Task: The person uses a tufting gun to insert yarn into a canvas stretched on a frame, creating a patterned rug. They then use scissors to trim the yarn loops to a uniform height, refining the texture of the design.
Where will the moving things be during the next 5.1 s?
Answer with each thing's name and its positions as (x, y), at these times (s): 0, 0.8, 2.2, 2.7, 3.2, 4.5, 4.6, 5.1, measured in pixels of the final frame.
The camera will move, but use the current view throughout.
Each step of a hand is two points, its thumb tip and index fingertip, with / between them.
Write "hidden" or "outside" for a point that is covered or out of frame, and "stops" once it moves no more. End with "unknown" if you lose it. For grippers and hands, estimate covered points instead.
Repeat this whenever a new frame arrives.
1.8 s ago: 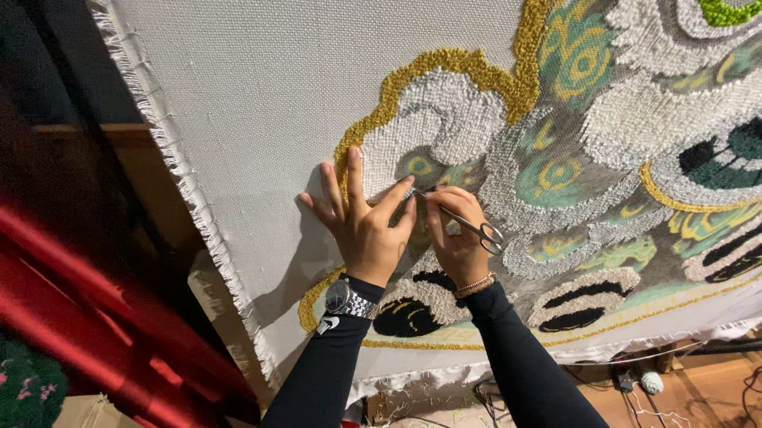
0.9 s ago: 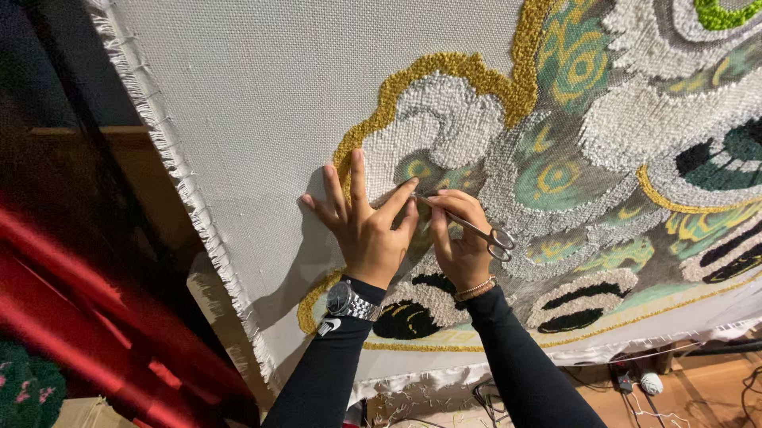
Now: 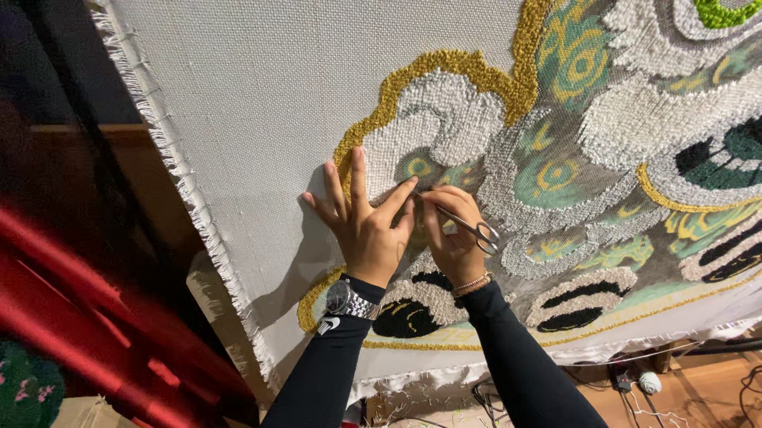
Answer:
small metal scissors: (462, 224) (464, 222) (467, 225) (472, 225) (497, 209) (506, 222) (506, 223) (501, 242)
left hand: (410, 201)/(413, 182) (412, 202)/(413, 183) (410, 204)/(410, 183) (411, 205)/(410, 184) (415, 228)/(407, 193) (419, 247)/(405, 202) (411, 241)/(397, 196) (383, 284)/(353, 224)
right hand: (427, 207)/(430, 195) (429, 205)/(431, 194) (430, 207)/(431, 196) (437, 209)/(438, 198) (466, 202)/(462, 196) (480, 216)/(475, 205) (481, 221)/(476, 210) (476, 246)/(480, 231)

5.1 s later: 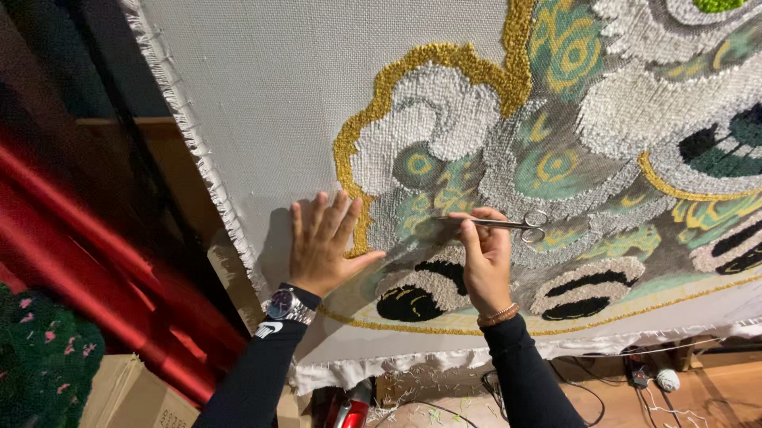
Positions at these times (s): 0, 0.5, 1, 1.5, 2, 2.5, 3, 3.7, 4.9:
small metal scissors: (493, 222) (497, 239) (484, 247) (429, 249) (421, 247) (420, 249) (416, 252) (418, 253) (452, 236)
left hand: (382, 260)/(353, 202) (370, 258)/(350, 213) (392, 240)/(387, 204) (374, 225)/(384, 201) (370, 226)/(384, 201) (368, 227)/(384, 201) (369, 226)/(385, 202) (371, 230)/(384, 204) (380, 224)/(374, 228)
right hand: (469, 225)/(473, 212) (479, 242)/(480, 236) (461, 248)/(463, 240) (405, 242)/(407, 228) (394, 237)/(394, 226) (392, 237)/(393, 227) (391, 238)/(392, 229) (394, 239)/(395, 229) (429, 229)/(427, 223)

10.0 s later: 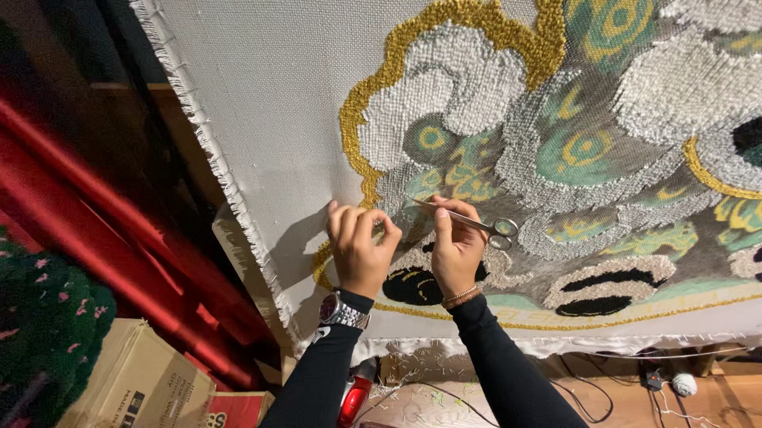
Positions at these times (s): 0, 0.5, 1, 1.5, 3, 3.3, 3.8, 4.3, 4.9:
small metal scissors: (468, 220) (467, 220) (469, 220) (467, 220) (469, 222) (471, 222) (481, 227) (484, 233) (429, 234)
left hand: (388, 219)/(381, 220) (389, 213)/(382, 212) (392, 204)/(381, 208) (392, 217)/(378, 212) (397, 217)/(386, 218) (403, 249)/(385, 241) (420, 265)/(412, 258) (404, 237)/(400, 191) (397, 221)/(397, 179)
right hand: (441, 213)/(442, 204) (440, 212)/(441, 204) (442, 212)/(442, 205) (442, 213)/(442, 206) (443, 215)/(444, 208) (446, 215)/(446, 208) (457, 220)/(457, 214) (458, 225)/(457, 220) (405, 221)/(407, 208)

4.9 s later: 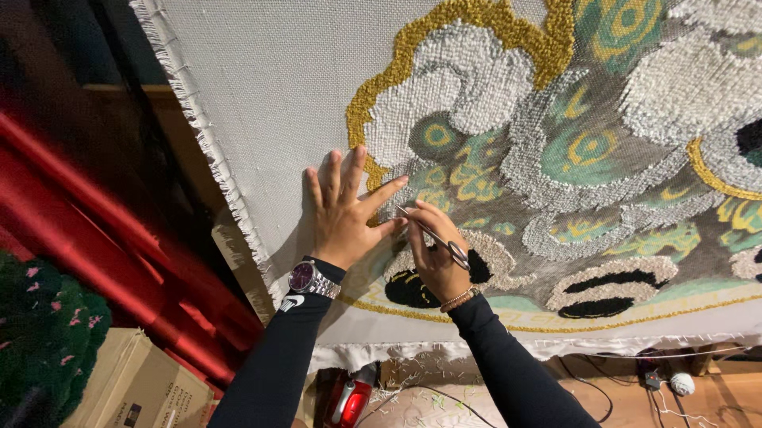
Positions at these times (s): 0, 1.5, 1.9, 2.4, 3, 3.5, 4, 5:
small metal scissors: (436, 238) (431, 235) (425, 232) (428, 229) (431, 232) (432, 235) (432, 240) (424, 226)
left hand: (401, 224)/(402, 181) (395, 219)/(400, 179) (393, 220)/(400, 178) (394, 220)/(401, 179) (392, 219)/(399, 177) (394, 219)/(400, 178) (396, 213)/(400, 177) (389, 212)/(400, 177)
right hand: (411, 224)/(413, 211) (406, 220)/(407, 210) (402, 216)/(402, 206) (405, 219)/(405, 207) (406, 221)/(408, 207) (406, 222)/(408, 210) (407, 221)/(407, 211) (402, 209)/(401, 199)

